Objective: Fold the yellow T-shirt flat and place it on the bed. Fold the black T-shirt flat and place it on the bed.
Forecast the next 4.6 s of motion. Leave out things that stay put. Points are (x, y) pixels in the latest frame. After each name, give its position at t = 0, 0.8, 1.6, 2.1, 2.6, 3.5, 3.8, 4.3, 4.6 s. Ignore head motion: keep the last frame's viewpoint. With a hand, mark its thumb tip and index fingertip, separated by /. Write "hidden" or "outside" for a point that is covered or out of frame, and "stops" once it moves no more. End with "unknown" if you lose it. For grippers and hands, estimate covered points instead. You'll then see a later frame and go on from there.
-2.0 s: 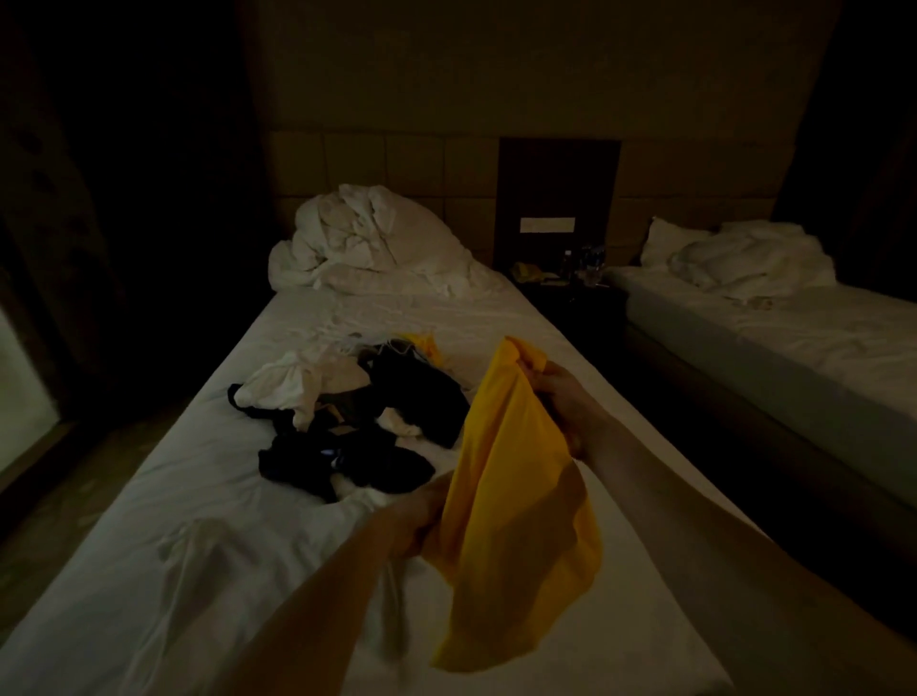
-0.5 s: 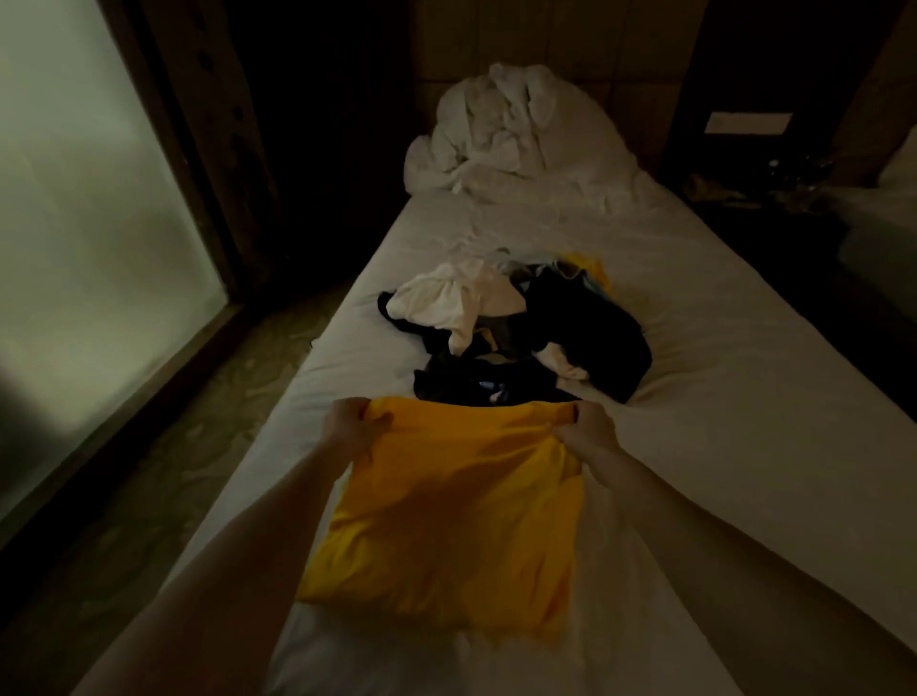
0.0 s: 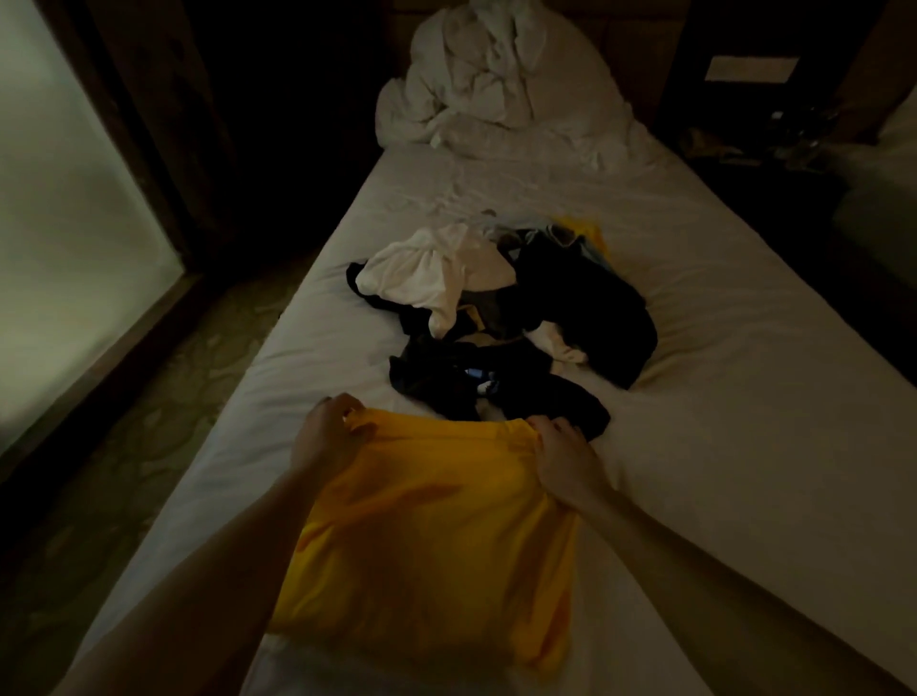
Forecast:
yellow T-shirt: (433, 534) (468, 525) stops
black printed T-shirt: (487, 383) (491, 384) (521, 369) (707, 301) (835, 448) (801, 498) (768, 513) (672, 438) (670, 446)
left hand: (370, 426)/(360, 408) (455, 360)/(452, 339) (487, 339)/(484, 320) (669, 132)/(677, 139) (743, 53)/(741, 62) (861, 428)/outside (868, 346)/outside (745, 189)/(699, 201) (638, 205)/(644, 237)
right hand: (537, 438)/(528, 419) (546, 358)/(523, 337) (562, 319)/(561, 312) (854, 132)/(848, 171) outside (860, 195)/(826, 238) (905, 145)/(815, 285) (688, 417)/(690, 397) (661, 404)/(658, 342)

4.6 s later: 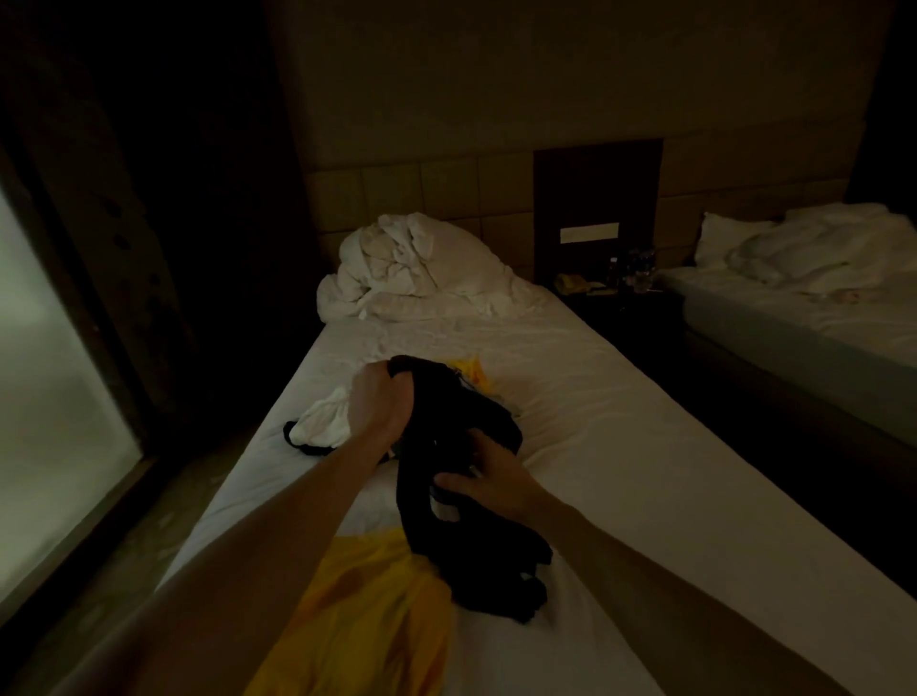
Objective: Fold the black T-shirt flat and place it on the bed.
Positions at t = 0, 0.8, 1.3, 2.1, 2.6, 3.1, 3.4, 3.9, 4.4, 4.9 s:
black printed T-shirt: (461, 502) (475, 539) (461, 501) (494, 471) (555, 411) (540, 468) (533, 496) (532, 555) stops
left hand: (396, 371)/(406, 385) (479, 438)/(473, 449) (404, 371)/(407, 379) (392, 366)/(389, 383) (334, 81)/(293, 158) (413, 203)/(359, 215) (461, 343)/(430, 351) (475, 456)/(462, 458) (408, 495)/(398, 504) (430, 449)/(418, 445)
right hand: (437, 474)/(443, 439) (462, 425)/(469, 427) (513, 425)/(512, 425) (594, 317)/(585, 320) (793, 53)/(814, 83) (676, 167)/(668, 181) (581, 323)/(581, 324) (553, 450)/(555, 445) (606, 473)/(618, 471) (619, 465)/(628, 467)

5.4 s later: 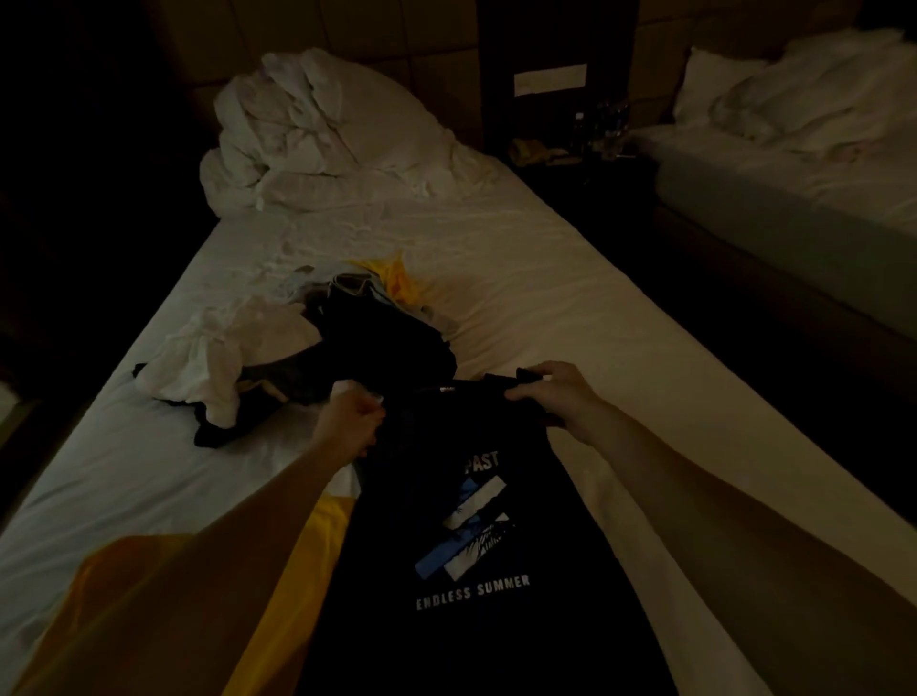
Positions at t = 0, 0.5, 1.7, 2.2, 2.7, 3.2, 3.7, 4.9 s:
black printed T-shirt: (470, 538) (481, 578) (471, 576) (473, 575) (475, 571) (447, 500) (470, 490) (430, 421)
left hand: (378, 414)/(381, 419) (362, 545)/(353, 517) outside outside outside (319, 557)/(350, 558) (356, 411)/(356, 433) (234, 436)/(224, 407)
right hand: (503, 393)/(515, 378) (496, 507)/(507, 477) outside outside outside (507, 542)/(517, 563) (480, 369)/(497, 379) (473, 370)/(478, 355)

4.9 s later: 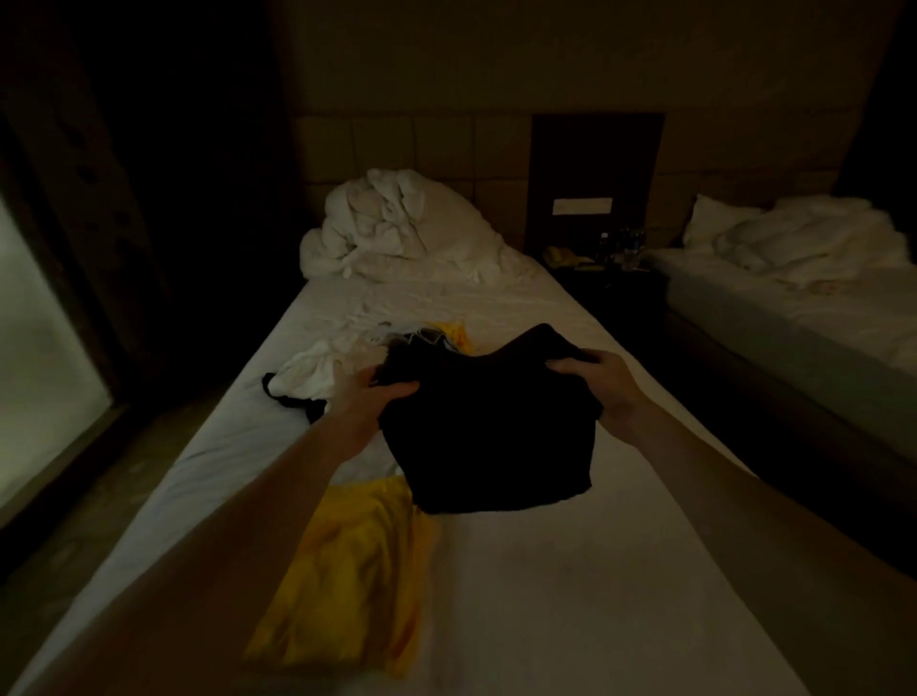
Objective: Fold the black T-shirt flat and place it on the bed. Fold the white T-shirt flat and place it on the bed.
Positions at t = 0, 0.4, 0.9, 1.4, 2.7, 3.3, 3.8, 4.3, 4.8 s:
black printed T-shirt: (490, 426) (373, 501) (318, 552) (342, 596) (335, 560) stops
white T-shirt with small logo: (322, 367) (322, 367) (322, 367) (322, 367) (339, 359) (434, 427) (468, 425) (503, 470) (498, 472)
left hand: (421, 385)/(417, 370) (259, 422)/(253, 403) (218, 470)/(198, 450) (314, 523)/(313, 490) (330, 354)/(332, 359) (420, 390)/(416, 362) (400, 361)/(403, 375) (479, 395)/(492, 389) (475, 381)/(470, 364)
right hand: (547, 364)/(547, 361) (424, 399)/(419, 395) (360, 457)/(377, 452) (324, 530)/(340, 489) (369, 409)/(380, 369) (406, 316)/(423, 324) (492, 305)/(500, 351) (494, 324)/(478, 341) (507, 308)/(505, 336)

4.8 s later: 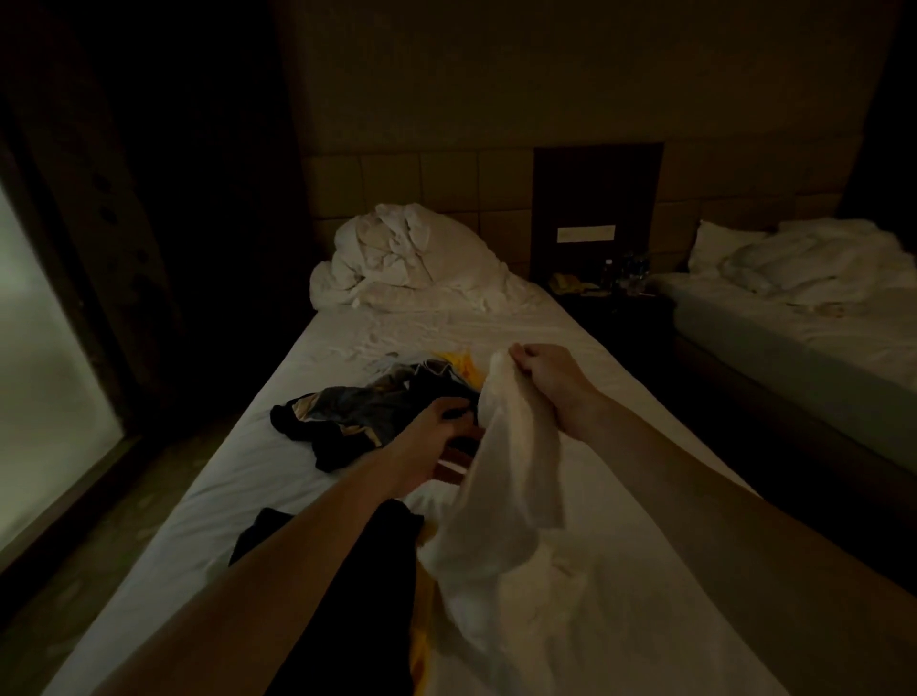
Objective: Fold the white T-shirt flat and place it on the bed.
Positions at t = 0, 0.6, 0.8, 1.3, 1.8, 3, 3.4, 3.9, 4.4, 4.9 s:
white T-shirt with small logo: (504, 509) (510, 493) (496, 470) (502, 470) (499, 485) (507, 491) (474, 480) (505, 437) (534, 428) (535, 441)
left hand: (479, 418)/(474, 400) (431, 451)/(423, 450) (410, 380)/(422, 376) (380, 404)/(383, 369) (427, 355)/(429, 357) (405, 388)/(408, 381) (399, 353)/(386, 356) (362, 287)/(388, 265) (330, 86)/(294, 91) (406, 201)/(374, 199)
right hand: (509, 345)/(507, 372) (538, 379)/(548, 366) (562, 373)/(574, 377) (598, 341)/(593, 349) (523, 406)/(537, 343) (562, 439)/(566, 411) (553, 392)/(562, 393) (585, 306)/(603, 312) (684, 180)/(738, 125) (693, 180)/(679, 188)

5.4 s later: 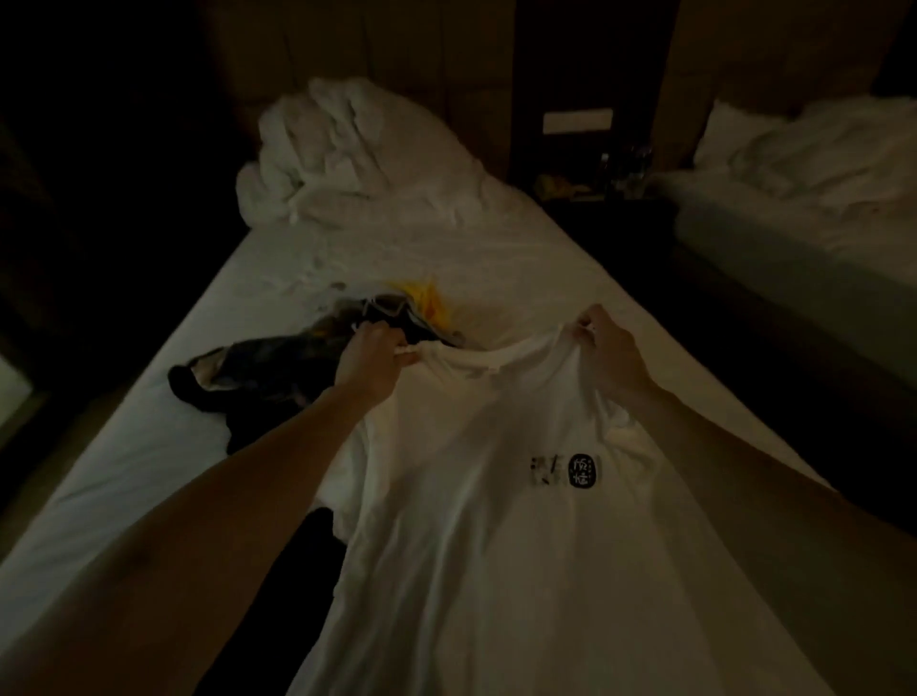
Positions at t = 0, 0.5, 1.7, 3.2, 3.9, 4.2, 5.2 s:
white T-shirt with small logo: (509, 524) (490, 537) (539, 567) outside outside outside (501, 502)
left hand: (418, 347)/(403, 352) (416, 391)/(394, 383) (469, 408)/(477, 410) outside outside outside (420, 416)/(427, 424)
right hand: (577, 325)/(577, 329) (537, 415)/(546, 401) (630, 417)/(641, 411) outside outside outside (546, 405)/(545, 421)

